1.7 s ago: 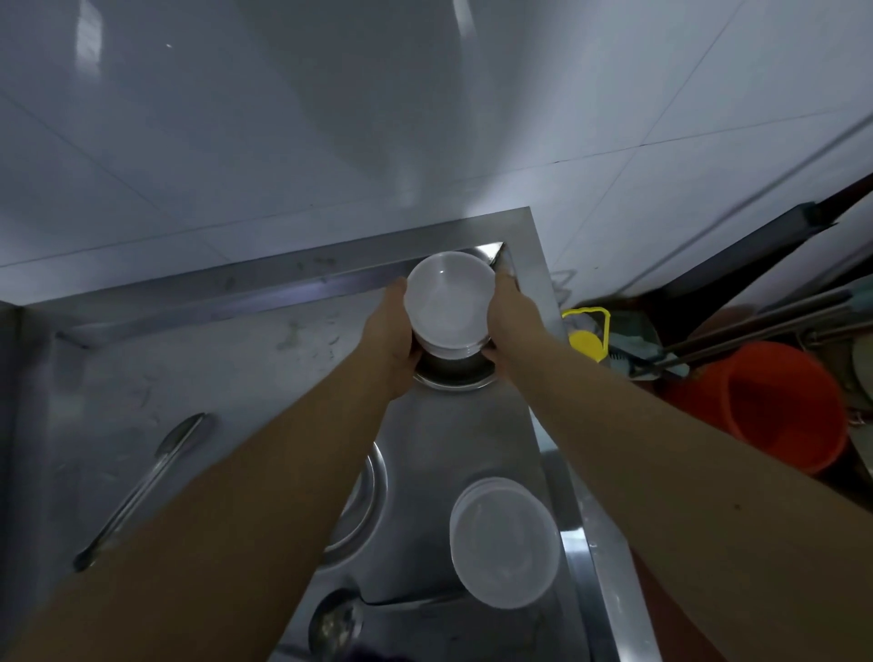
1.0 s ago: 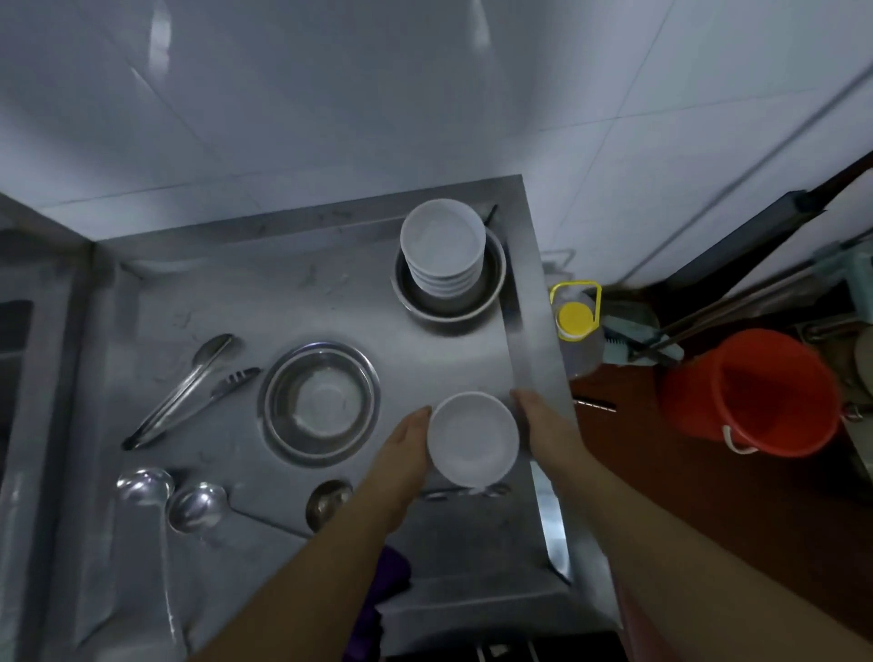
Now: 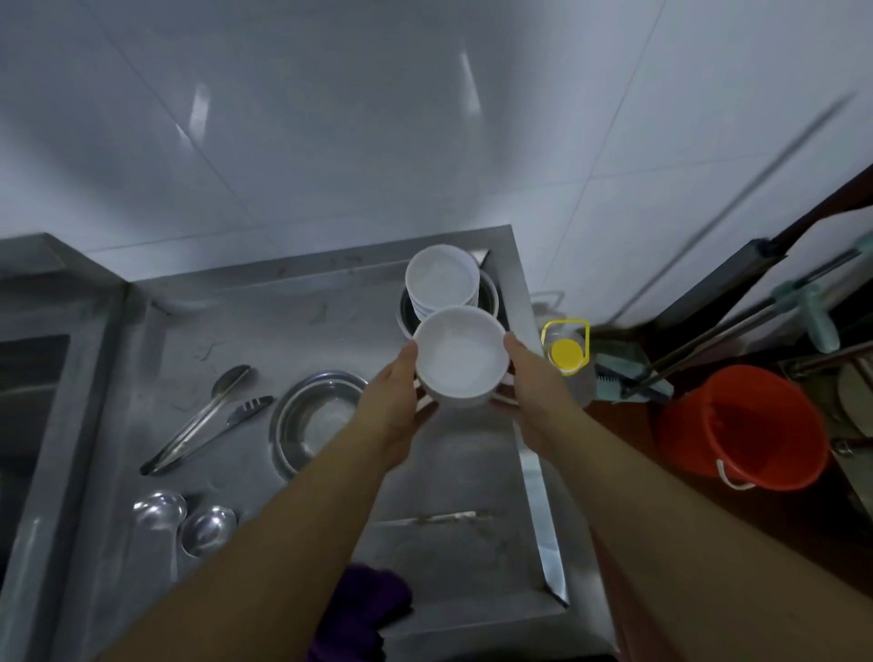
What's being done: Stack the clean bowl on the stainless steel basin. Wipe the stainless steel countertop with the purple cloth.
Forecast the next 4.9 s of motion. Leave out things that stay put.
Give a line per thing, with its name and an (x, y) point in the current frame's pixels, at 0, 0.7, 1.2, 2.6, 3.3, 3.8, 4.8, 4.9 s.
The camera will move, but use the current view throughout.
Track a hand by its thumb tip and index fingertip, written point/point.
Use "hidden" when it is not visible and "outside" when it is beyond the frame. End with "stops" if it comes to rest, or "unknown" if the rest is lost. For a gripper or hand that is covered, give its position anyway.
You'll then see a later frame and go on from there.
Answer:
stack of white bowls: (461, 355) (438, 244) (439, 249) (425, 282) stops
purple cloth: (359, 611) (359, 611) (359, 611) outside outside (374, 643) outside outside
steel ladle: (416, 520) (416, 520) (416, 520) (416, 520) (399, 521) (403, 514) (242, 600) (243, 598)
left hand: (414, 342)/(428, 353) (403, 229)/(413, 254) (400, 243)/(411, 263) (275, 631)/(280, 612) (371, 536)/(383, 526) (397, 519)/(414, 504) (232, 613)/(258, 589) (230, 611)/(255, 588)
right hand: (503, 335)/(491, 351) (479, 227)/(469, 249) (489, 238)/(472, 259) (355, 619)/(373, 604) outside/(362, 625) outside/(397, 624) (392, 619)/(406, 596) (382, 622)/(398, 598)

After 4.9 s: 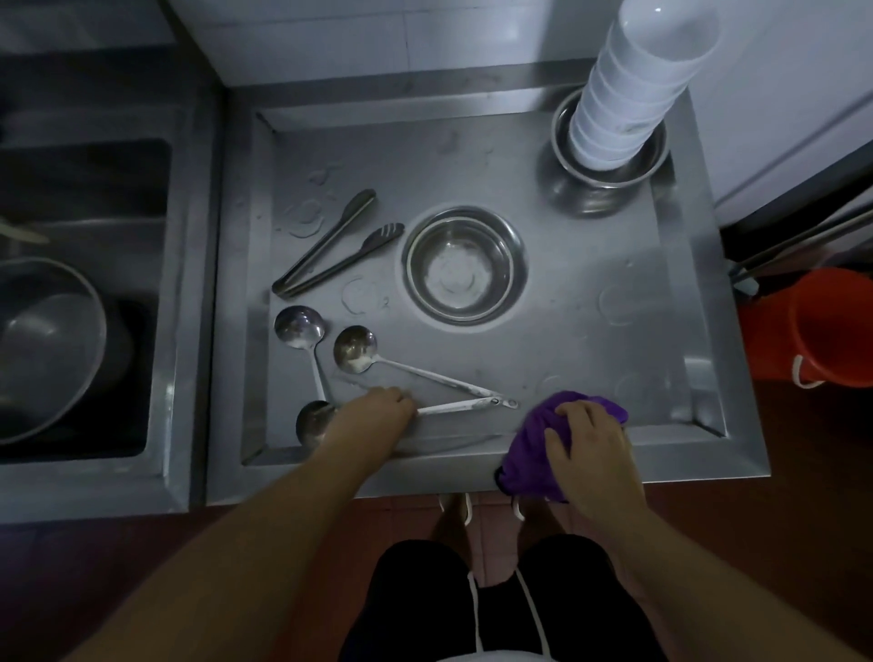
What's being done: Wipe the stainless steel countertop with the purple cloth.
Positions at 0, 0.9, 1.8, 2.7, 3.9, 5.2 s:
purple cloth: (554, 445) (596, 366) (607, 401) (591, 328) (577, 358) (476, 136)
steel ladle: (393, 414) (390, 406) (399, 397) stops
left hand: (385, 421)/(404, 406) (391, 420)/(400, 406) (448, 376)/(443, 353) (477, 341)/(472, 324) (455, 349)/(450, 332) (426, 286)/(425, 274)
right hand: (550, 434)/(560, 417) (563, 351)/(581, 321) (565, 412)/(566, 377) (553, 365)/(542, 328) (534, 385)/(536, 344) (448, 136)/(481, 110)

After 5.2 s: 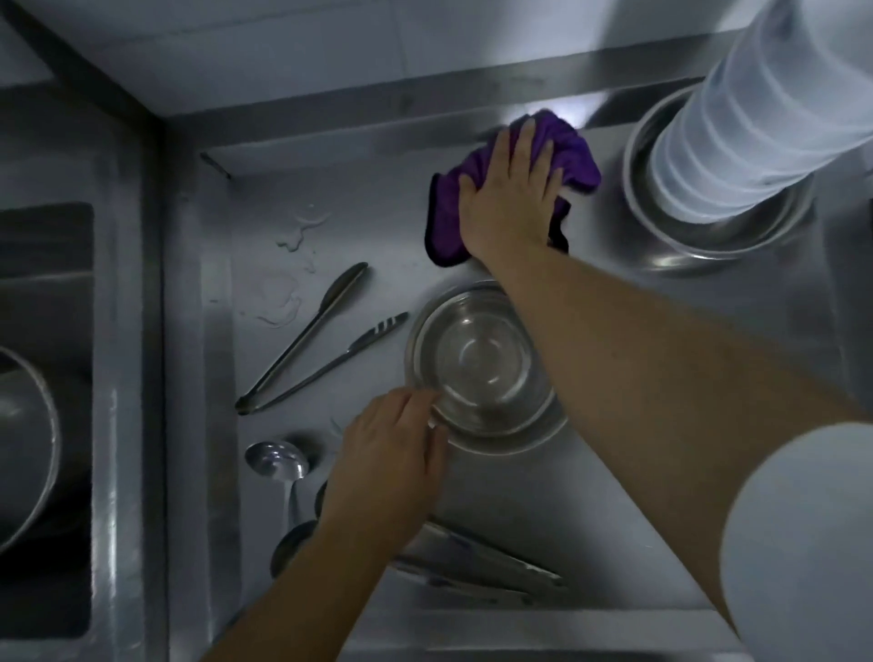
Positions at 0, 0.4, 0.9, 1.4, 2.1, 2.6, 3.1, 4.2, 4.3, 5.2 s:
stack of white bowls: (718, 166) (718, 166) (718, 166) (702, 181) (551, 200) (519, 207) (519, 207) (632, 162) (657, 155) (702, 137)
stack of white bowls: (810, 75) (810, 75) (810, 75) (803, 47) (554, 98) (505, 103) (505, 103) (688, 26) (732, 9) (803, 30)
deep stainless steel basin: (715, 186) (715, 186) (715, 186) (698, 199) (557, 214) (526, 217) (526, 217) (637, 175) (661, 168) (695, 165)
purple cloth: (507, 186) (530, 252) (744, 443) (753, 455) (760, 453) (711, 353) (703, 143) (735, 420) (736, 421) (571, 254)
left hand: (438, 426)/(436, 398) (448, 420)/(448, 385) (592, 302)/(597, 299) (637, 225)/(620, 227) (480, 226)/(482, 241) (453, 235)/(452, 239) (469, 258)/(463, 251) (592, 222)/(575, 198) (618, 218)/(601, 191) (461, 416)/(467, 397)
right hand: (465, 176)/(513, 132) (489, 271)/(500, 223) (712, 444)/(721, 399) (721, 454)/(728, 409) (731, 446)/(724, 411) (670, 341)/(698, 303) (648, 140)/(700, 90) (686, 423)/(722, 370) (686, 423)/(722, 370) (534, 253)/(563, 215)

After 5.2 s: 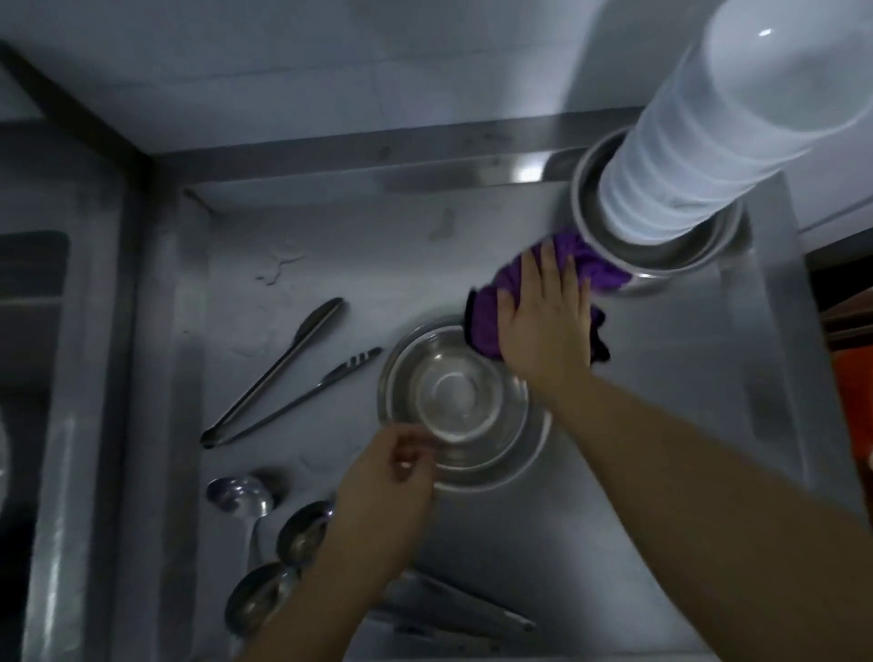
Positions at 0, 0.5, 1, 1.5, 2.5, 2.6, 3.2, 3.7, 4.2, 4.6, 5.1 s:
purple cloth: (537, 295) (586, 426) (633, 653) outside outside stops
steel ladle: (398, 571) (398, 571) (398, 571) (398, 571) (383, 563) (383, 565) (371, 621) (346, 630) (332, 631) (324, 639) outside
steel ladle: (250, 532) (250, 532) (250, 532) (250, 532) (250, 532) (250, 532) (250, 532) (250, 532) (250, 532) (261, 562) (191, 576)
left hand: (428, 453)/(433, 434) (375, 510)/(384, 487) (435, 647)/(439, 645) outside outside outside outside outside outside outside/(237, 639) outside
right hand: (503, 293)/(531, 258) (553, 437)/(570, 390) outside/(596, 624) outside/(687, 604) (409, 580)/(404, 561) (409, 582)/(403, 561) (381, 627)/(382, 623) (360, 625)/(362, 619) (359, 628)/(364, 615) (349, 657)/(354, 635) outside

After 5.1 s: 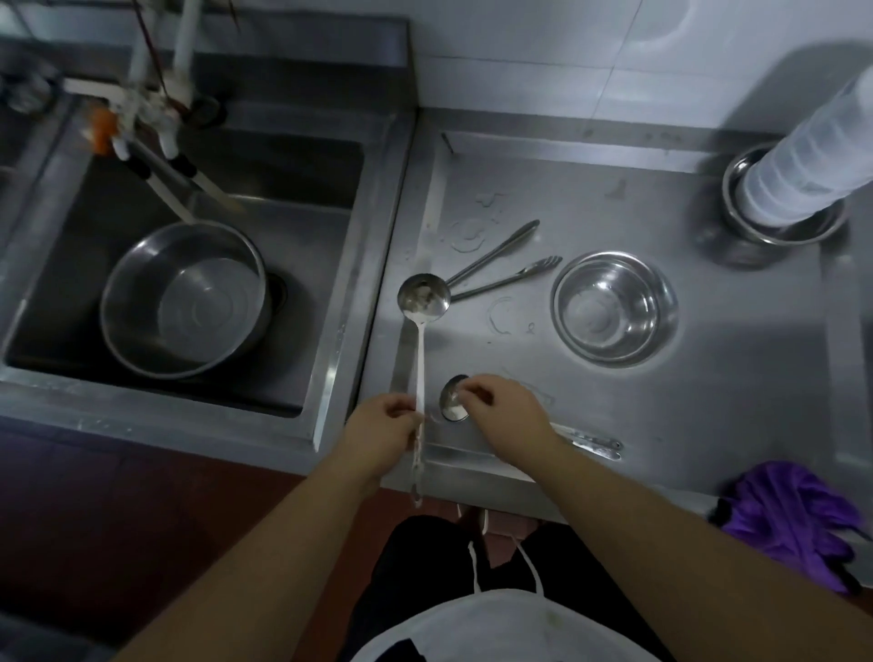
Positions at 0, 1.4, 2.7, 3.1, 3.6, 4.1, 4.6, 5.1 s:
steel ladle: (524, 423) (523, 417) (544, 425) (693, 402) (768, 393) (747, 385) (737, 375) (737, 375)
steel ladle: (524, 426) (524, 416) (545, 425) (694, 402) (769, 393) (748, 385) (737, 375) (737, 375)
steel ladle: (420, 371) (523, 414) (544, 425) (692, 402) (767, 393) (747, 385) (737, 375) (737, 375)
left hand: (417, 419)/(424, 409) (457, 471)/(466, 466) (426, 427)/(431, 428) (523, 410)/(524, 407) (589, 422)/(582, 416) (602, 438)/(597, 432) (554, 408)/(550, 404) (468, 301)/(456, 288)
right hand: (461, 392)/(455, 397) (535, 417)/(524, 415) (559, 436)/(547, 427) (710, 428)/(702, 426) (773, 418)/(763, 412) (751, 393)/(741, 394) (739, 393)/(752, 398) (571, 340)/(578, 333)

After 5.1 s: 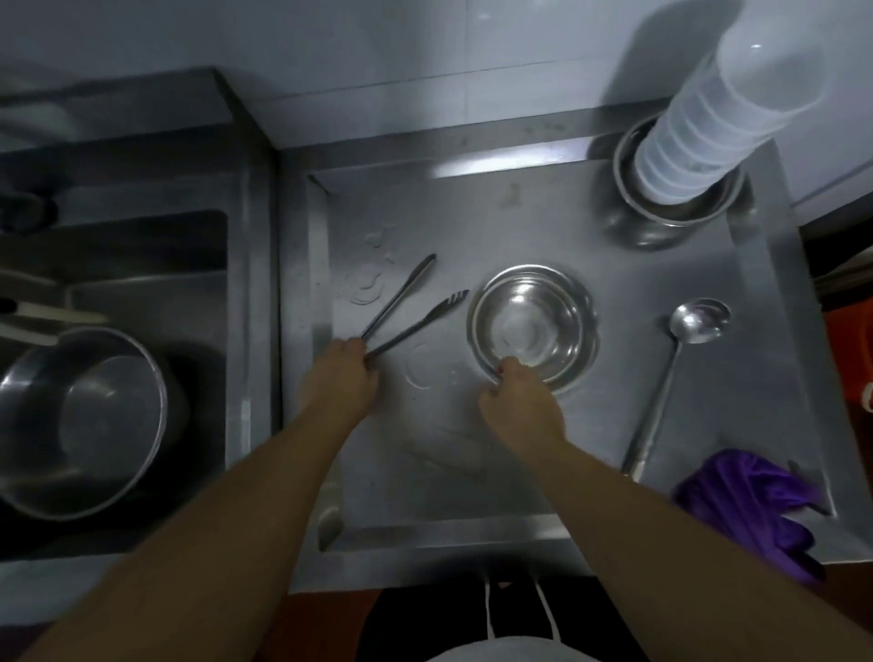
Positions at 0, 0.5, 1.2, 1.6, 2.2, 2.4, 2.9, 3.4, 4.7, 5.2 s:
purple cloth: (747, 508) (747, 508) (747, 508) (747, 508) (734, 524) (733, 522) (718, 517) (585, 530) (478, 491) (408, 370)
metal tongs: (405, 314) (415, 312) (546, 367) (637, 401) (656, 398) (655, 398) (647, 408) stops
left hand: (374, 368)/(361, 354) (383, 350)/(368, 331) (521, 416)/(502, 400) (628, 445)/(600, 426) (671, 452)/(637, 432) (671, 456)/(638, 435) (561, 493)/(540, 467) (417, 509)/(410, 487) (303, 465)/(297, 438) (273, 472)/(268, 441)
right hand: (491, 387)/(499, 372) (509, 393)/(505, 385) (619, 423)/(618, 405) (724, 448)/(718, 434) (772, 467)/(769, 463) (747, 487)/(745, 469) (696, 529)/(700, 482) (560, 533)/(579, 495) (452, 487)/(481, 448) (385, 376)/(392, 337)

